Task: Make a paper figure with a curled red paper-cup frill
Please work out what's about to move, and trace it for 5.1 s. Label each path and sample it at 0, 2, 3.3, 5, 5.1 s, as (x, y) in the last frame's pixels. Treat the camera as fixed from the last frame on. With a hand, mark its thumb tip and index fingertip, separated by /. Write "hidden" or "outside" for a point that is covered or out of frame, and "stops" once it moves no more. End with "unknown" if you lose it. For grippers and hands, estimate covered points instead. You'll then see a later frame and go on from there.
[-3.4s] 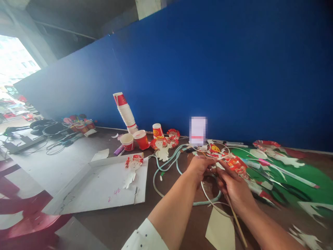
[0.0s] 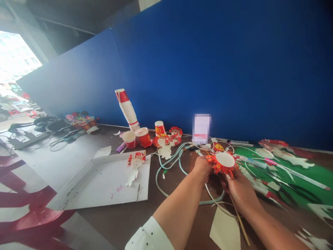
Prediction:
thin wooden stick: (237, 214) (239, 211) (238, 207) (241, 207) (241, 209)

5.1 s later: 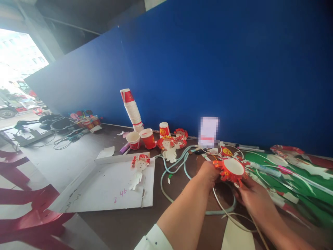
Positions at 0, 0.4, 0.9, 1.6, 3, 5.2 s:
paper figure with red paper-cup frill: (232, 169) (232, 167) (235, 167) (237, 167) (242, 171) (237, 170)
thin wooden stick: (255, 222) (254, 224) (253, 222) (251, 220) (250, 221) (248, 222)
left hand: (232, 167)/(230, 166) (231, 165)/(229, 165) (232, 162)/(229, 163) (236, 160)/(233, 162) (238, 163)/(228, 166) (233, 163)/(229, 164)
right hand: (233, 178)/(231, 181) (234, 177)/(232, 180) (231, 174)/(233, 179) (233, 174)/(233, 178) (235, 174)/(239, 179) (232, 175)/(232, 175)

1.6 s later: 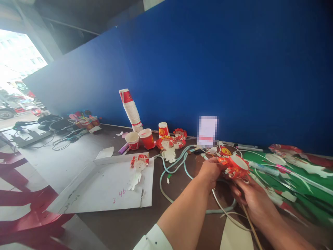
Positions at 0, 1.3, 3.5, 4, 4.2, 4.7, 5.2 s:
paper figure with red paper-cup frill: (235, 166) (240, 170) (235, 169) (237, 170) (237, 170) (240, 169) (242, 168)
thin wooden stick: (249, 219) (248, 220) (246, 221) (251, 223) (252, 223) (258, 223) (257, 222)
left hand: (234, 159)/(232, 161) (236, 162)/(227, 165) (232, 162)/(228, 164) (234, 166)/(229, 164) (233, 164)/(228, 164) (227, 161)/(227, 163) (228, 164)/(227, 164)
right hand: (231, 173)/(232, 178) (234, 173)/(238, 178) (230, 174)/(231, 174) (232, 176)/(231, 172) (232, 177)/(233, 173) (235, 177)/(236, 174) (233, 173)/(233, 171)

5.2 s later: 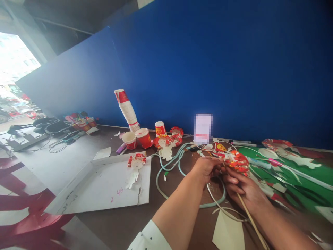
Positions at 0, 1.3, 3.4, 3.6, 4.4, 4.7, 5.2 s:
paper figure with red paper-cup frill: (235, 162) (227, 160) (219, 155) (220, 156) (218, 152) (208, 150) (201, 148)
thin wooden stick: (249, 213) (244, 210) (244, 205) (245, 206) (253, 204) (243, 201) (235, 184)
right hand: (227, 168)/(226, 166) (223, 169)/(220, 164) (220, 170)/(216, 162) (220, 170)/(216, 162) (224, 172)/(220, 163) (221, 178)/(212, 167) (234, 161)/(241, 148)

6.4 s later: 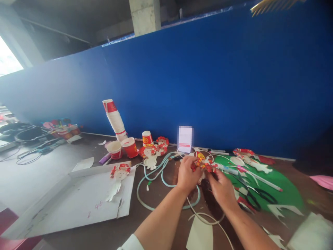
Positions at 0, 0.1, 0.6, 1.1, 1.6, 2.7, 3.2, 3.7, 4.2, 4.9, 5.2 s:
paper figure with red paper-cup frill: (203, 167) (203, 169) (204, 174) (200, 177) (204, 181) (202, 184) stops
left hand: (199, 167)/(200, 159) (197, 164)/(198, 162) (201, 173)/(204, 162) (203, 167)/(201, 166) (203, 172)/(203, 166) (201, 167)/(203, 164) (203, 168)/(204, 166) (201, 167)/(202, 166) (199, 168)/(202, 167) stops
right hand: (207, 169)/(205, 166) (207, 169)/(205, 166) (207, 171)/(205, 172) (205, 173)/(202, 171) (206, 171)/(205, 171) (205, 175)/(204, 168) stops

